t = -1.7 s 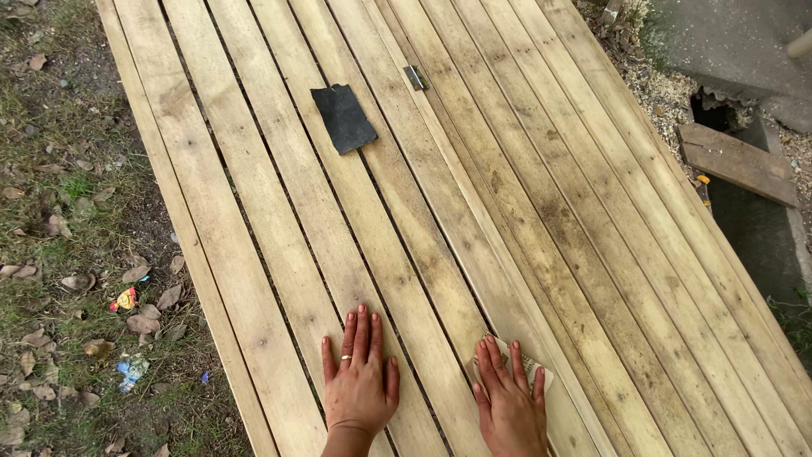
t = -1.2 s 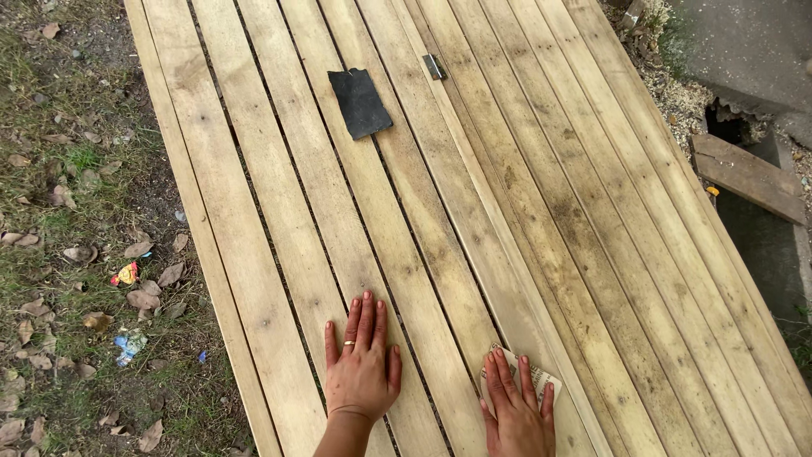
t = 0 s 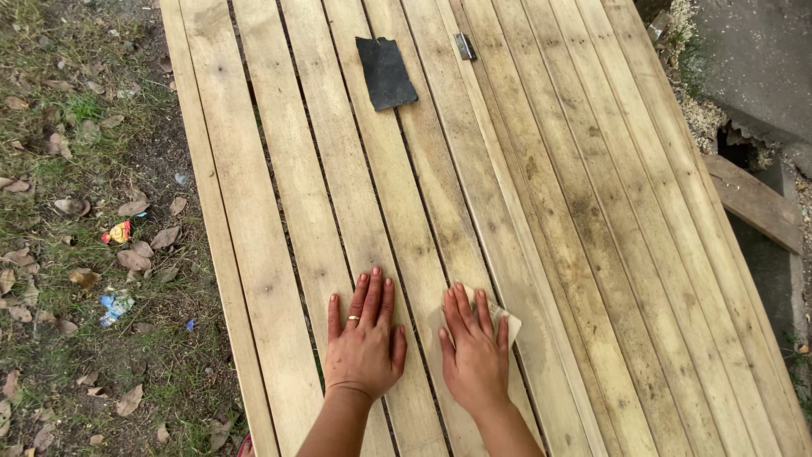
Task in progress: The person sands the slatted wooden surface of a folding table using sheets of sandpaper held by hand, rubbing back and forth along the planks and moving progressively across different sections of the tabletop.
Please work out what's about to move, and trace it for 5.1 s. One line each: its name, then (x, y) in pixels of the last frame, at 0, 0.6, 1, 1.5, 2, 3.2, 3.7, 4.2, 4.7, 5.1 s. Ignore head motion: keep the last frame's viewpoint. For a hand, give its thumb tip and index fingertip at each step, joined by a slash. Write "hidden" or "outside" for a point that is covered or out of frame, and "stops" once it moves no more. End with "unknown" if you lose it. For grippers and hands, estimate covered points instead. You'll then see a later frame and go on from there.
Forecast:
red sandpaper sheet with printed beige backing: (481, 321) (468, 263) (519, 415) (503, 371) (485, 261) (507, 253) (528, 407) outside (504, 366) (515, 394)
left hand: (398, 326)/(386, 277) (395, 325)/(384, 275) (399, 327)/(390, 276) (399, 327)/(391, 278) (398, 326)/(389, 277) (402, 328)/(393, 278) (403, 327)/(393, 277) (401, 324)/(392, 275) (404, 343)/(394, 293) (417, 406)/(405, 355)
right hand: (441, 327)/(448, 289) (429, 268)/(435, 234) (474, 428)/(478, 384) (467, 392)/(476, 350) (444, 268)/(453, 234) (473, 262)/(480, 233) (486, 408)/(493, 365) outside/(501, 439) (460, 374)/(470, 333) (466, 397)/(480, 353)

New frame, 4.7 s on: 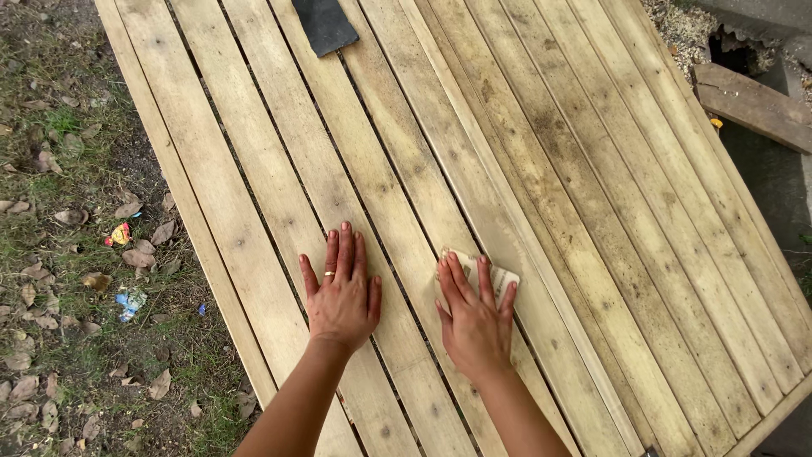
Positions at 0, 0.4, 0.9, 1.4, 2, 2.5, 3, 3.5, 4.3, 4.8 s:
red sandpaper sheet with printed beige backing: (478, 286) (494, 311) (553, 394) (553, 359) (569, 386) (443, 232) (497, 423) (501, 405) (442, 351) (427, 244)
left hand: (377, 278)/(359, 231) (400, 336)/(380, 289) (398, 335)/(382, 288) (394, 331)/(379, 284) (391, 326)/(379, 279) (391, 323)/(378, 276) (387, 325)/(367, 283) (394, 336)/(376, 294) (411, 347)/(407, 297) (432, 255)/(437, 251)
right hand: (438, 301)/(442, 261) (448, 322)/(455, 279) (511, 407)/(511, 364) (522, 383)/(506, 333) (554, 426)/(532, 370) (394, 242)/(406, 196) (453, 429)/(454, 386) (458, 399)/(467, 366) (450, 350)/(441, 341) (487, 279)/(501, 263)

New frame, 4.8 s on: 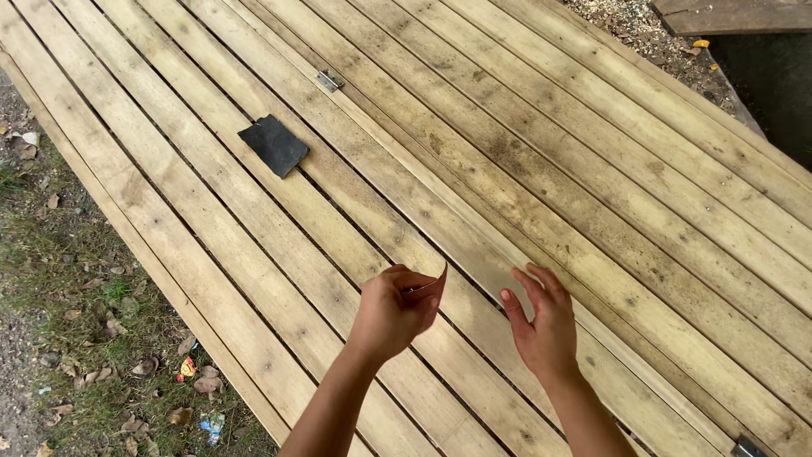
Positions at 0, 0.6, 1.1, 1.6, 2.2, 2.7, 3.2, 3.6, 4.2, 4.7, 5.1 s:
red sandpaper sheet with printed beige backing: (425, 289) (388, 304) (392, 284) (417, 244) (429, 252) (396, 253) (402, 240) (398, 258) (386, 242) (425, 285) (438, 296)
left hand: (433, 298)/(437, 292) (415, 345)/(447, 312) (389, 293)/(421, 292) (415, 244)/(414, 243) (424, 248)/(418, 250) (396, 257)/(403, 258) (377, 205)/(379, 216) (377, 239)/(383, 243) (391, 257)/(393, 259) (412, 273)/(409, 284) (432, 289)/(432, 297)
right hand: (499, 297)/(510, 276) (511, 319)/(531, 281) stops

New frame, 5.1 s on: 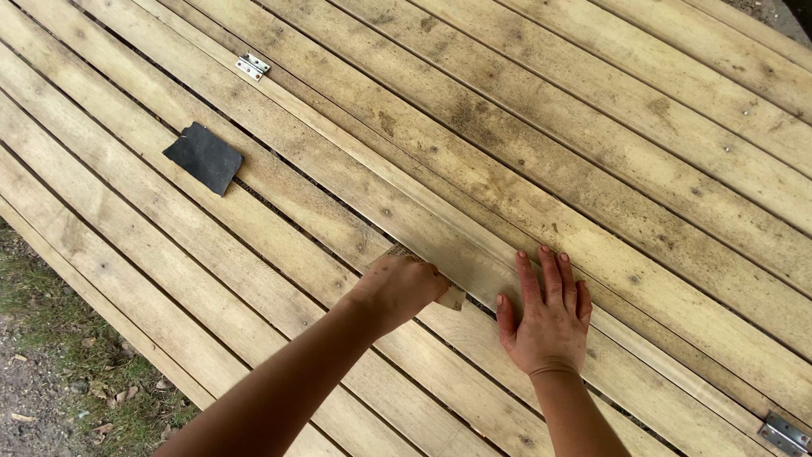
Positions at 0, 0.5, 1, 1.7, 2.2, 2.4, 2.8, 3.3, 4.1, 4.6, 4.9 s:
red sandpaper sheet with printed beige backing: (424, 279) (402, 262) (413, 274) (416, 269) (433, 283) (401, 256) (406, 258) (458, 315) (480, 321) (423, 269) (452, 301)
left hand: (416, 273)/(418, 281) (428, 274)/(425, 277) (396, 262)/(414, 261) (398, 250)/(403, 254) (391, 252)/(409, 251) (395, 250)/(407, 247) (392, 253)/(403, 246) (425, 275)/(438, 276) (441, 286)/(457, 285) (403, 264)/(443, 263) (433, 278)/(448, 275)

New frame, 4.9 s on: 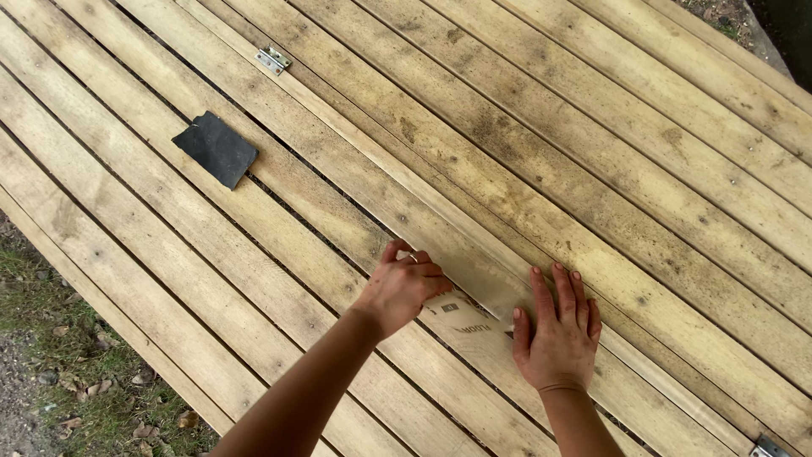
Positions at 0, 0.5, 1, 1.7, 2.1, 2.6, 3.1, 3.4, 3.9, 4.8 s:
red sandpaper sheet with printed beige backing: (457, 312) (371, 259) (338, 356) (468, 437) (548, 389) (528, 391) (429, 275) (519, 360) (544, 371) (410, 258)
left hand: (439, 288)/(454, 286) (348, 262)/(357, 251) (352, 369)/(351, 359) (459, 448)/outside (340, 369)/(324, 350) (352, 350)/(325, 313) (356, 359)/(326, 322) stops
right hand: (520, 311)/(535, 270) (519, 304)/(535, 265) (520, 280)/(537, 240) outside/(454, 389) (509, 415)/(533, 352) (485, 406)/(499, 364) (398, 298)/(402, 259) (487, 375)/(488, 334) (514, 398)/(511, 352) (379, 277)/(382, 237)

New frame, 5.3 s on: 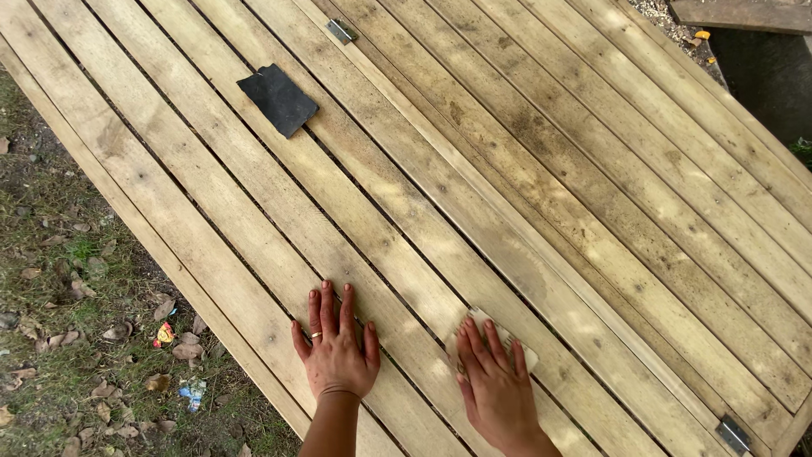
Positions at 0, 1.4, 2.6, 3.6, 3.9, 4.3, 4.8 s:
red sandpaper sheet with printed beige backing: (492, 348) (413, 266) (426, 265) (548, 403) (503, 349) outside (489, 306)
left hand: (367, 322)/(346, 283) (369, 319)/(349, 278) (370, 320)/(349, 279) (365, 319)/(346, 279) (363, 318)/(343, 280) (379, 354)/(367, 309) (441, 380)/(432, 334)
right hand: (460, 369)/(461, 329) (385, 297)/(384, 258) (400, 287)/(400, 256) (521, 418)/(518, 372) (466, 364)/(472, 324) outside/(555, 437) (460, 318)/(467, 285)

